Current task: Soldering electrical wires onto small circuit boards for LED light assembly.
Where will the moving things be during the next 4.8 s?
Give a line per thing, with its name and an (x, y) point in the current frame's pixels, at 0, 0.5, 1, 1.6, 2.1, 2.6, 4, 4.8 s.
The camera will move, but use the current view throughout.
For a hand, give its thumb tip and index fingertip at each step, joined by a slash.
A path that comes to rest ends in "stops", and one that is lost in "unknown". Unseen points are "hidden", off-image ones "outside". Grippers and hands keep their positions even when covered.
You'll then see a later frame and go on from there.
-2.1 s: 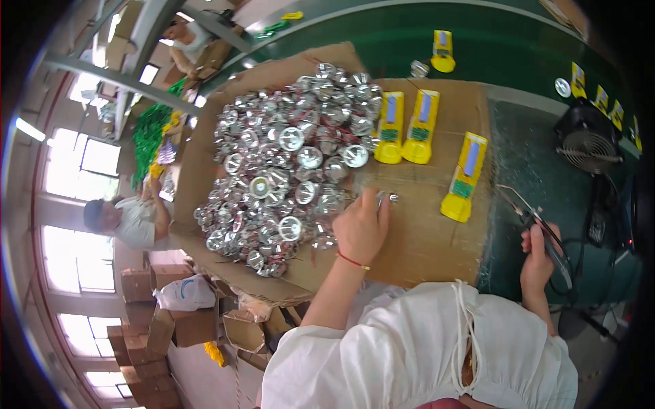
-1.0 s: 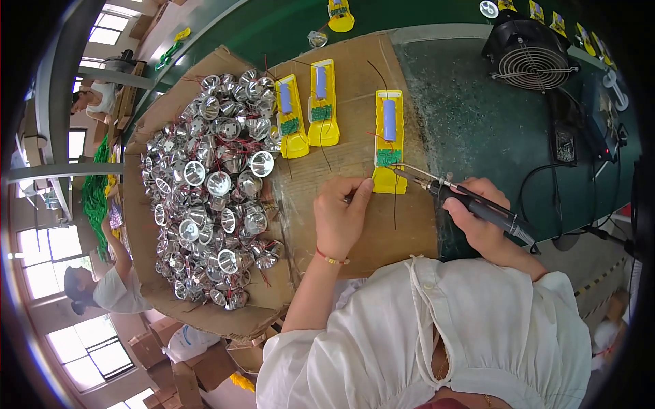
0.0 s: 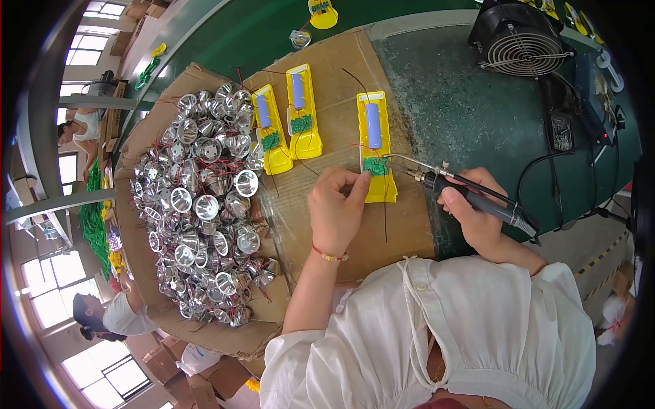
soldering iron with solder feed tube: (473, 198) (472, 204) (473, 209) (485, 201) (502, 188) (500, 179) (477, 236) (483, 232)
yellow housing with battery and circuit board: (376, 147) (376, 147) (376, 147) (376, 147) (387, 70) outside stops
yellow housing with battery and circuit board: (302, 111) (302, 111) (302, 111) (302, 111) (302, 111) (321, 123) (375, 184) (375, 184)
silver LED reflector cup: hidden hidden hidden hidden (385, 139) (408, 11) stops
left hand: (365, 176)/(359, 184) (365, 180)/(361, 182) (375, 182)/(369, 184) (374, 181)/(367, 185) (374, 94)/(368, 101) (336, 110)/(318, 80) (374, 221)/(369, 222) (374, 234)/(369, 226)
right hand: (445, 189)/(449, 182) (443, 199)/(449, 189) (441, 202)/(449, 194) (462, 190)/(468, 184) (479, 175)/(483, 171) (476, 165)/(479, 161) (444, 234)/(452, 224) (456, 226)/(463, 216)

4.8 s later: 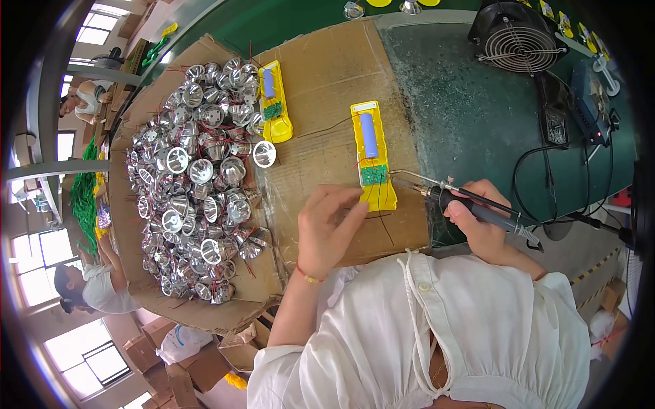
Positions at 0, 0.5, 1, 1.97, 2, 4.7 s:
soldering iron with solder feed tube: (479, 211) (470, 208) (460, 216) (499, 182) (502, 186) (528, 87)
yellow housing with battery and circuit board: (372, 155) (372, 155) (372, 155) (354, 29) (352, 22) outside
silver LED reflector cup: hidden hidden hidden (344, 80) (336, 66) (332, 22)
left hand: (369, 207)/(364, 198) (363, 191)/(359, 195) (347, 196)/(345, 202) (326, 71)/(313, 81) (319, 54)/(302, 59) (344, 153)/(339, 153)
right hand: (452, 202)/(458, 194) (438, 202)/(444, 193) (425, 212)/(425, 206) (472, 168)/(476, 165) (473, 168)/(477, 165) (520, 106)/(517, 98)

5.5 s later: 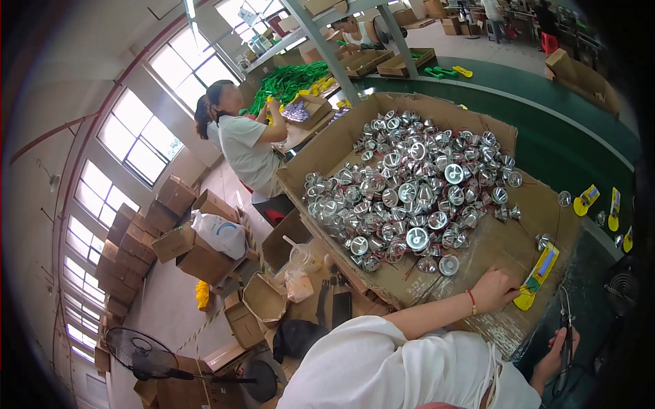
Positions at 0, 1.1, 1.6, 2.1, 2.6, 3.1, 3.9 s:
soldering iron with solder feed tube: (566, 343) (558, 356) (565, 351) (572, 345) (579, 339) (563, 344) (563, 343)
left hand: (515, 295)/(511, 293) (522, 294)/(518, 292) (524, 291)/(520, 289) (524, 293)/(520, 292) (525, 281)/(521, 281) stops
right hand: (565, 329)/(567, 325) (557, 345)/(562, 341) unknown

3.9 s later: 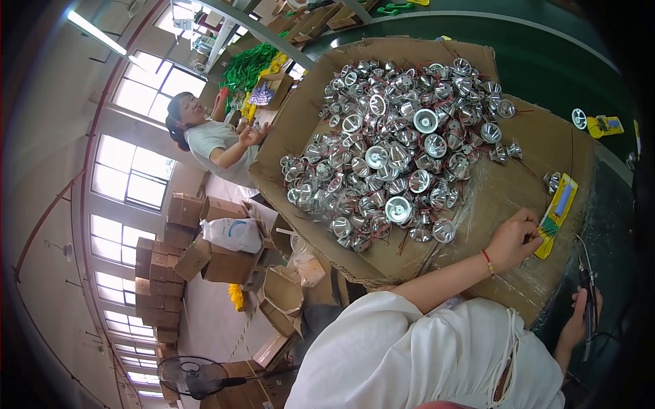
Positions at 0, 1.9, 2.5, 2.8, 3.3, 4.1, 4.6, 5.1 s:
soldering iron with solder feed tube: (589, 302) hidden (577, 312) (576, 306) (574, 296) (575, 295) (579, 304) (575, 302)
left hand: (538, 238)/(532, 238) (540, 240)/(534, 238) (533, 237)/(530, 238) (533, 236)/(530, 236) (528, 233)/(525, 235) (528, 234)/(524, 237) (523, 237)/(522, 231) (533, 230)/(532, 228)
right hand: (585, 290)/(589, 283) (615, 298)/(618, 292) (570, 293)/(576, 289) (568, 283)/(573, 281) (565, 273)/(570, 271) (565, 272)/(569, 270) (572, 283)/(576, 280) (568, 282)/(572, 280)

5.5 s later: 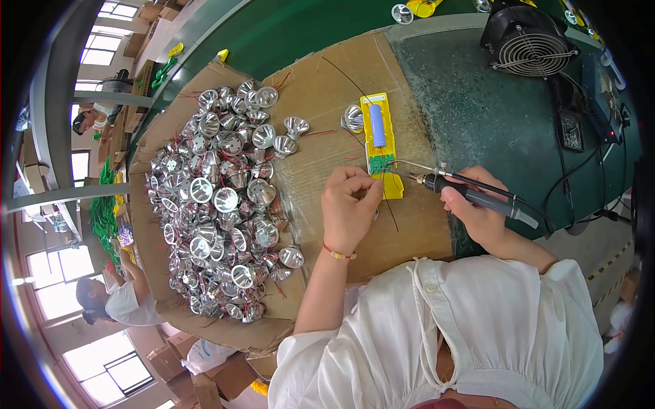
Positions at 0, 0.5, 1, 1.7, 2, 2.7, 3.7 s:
soldering iron with solder feed tube: (479, 197) (486, 199) (506, 189) (516, 176) (511, 170) (592, 108) hidden
black cloth item: (302, 380) (302, 380) (302, 380) (302, 380) (302, 380) (302, 380) (331, 358)
left hand: (378, 184)/(376, 182) (377, 183)/(375, 181) (366, 177)/(362, 176) (362, 113)/(357, 86) (277, 151)/(272, 122) (221, 382)/(213, 384) (344, 345)/(338, 369)
right hand: (447, 189)/(452, 184) (457, 188)/(462, 182) (482, 178)/(484, 171) (489, 158)/(491, 155) (494, 158)/(495, 154) (578, 92)/(574, 88) (421, 211)/(403, 201)

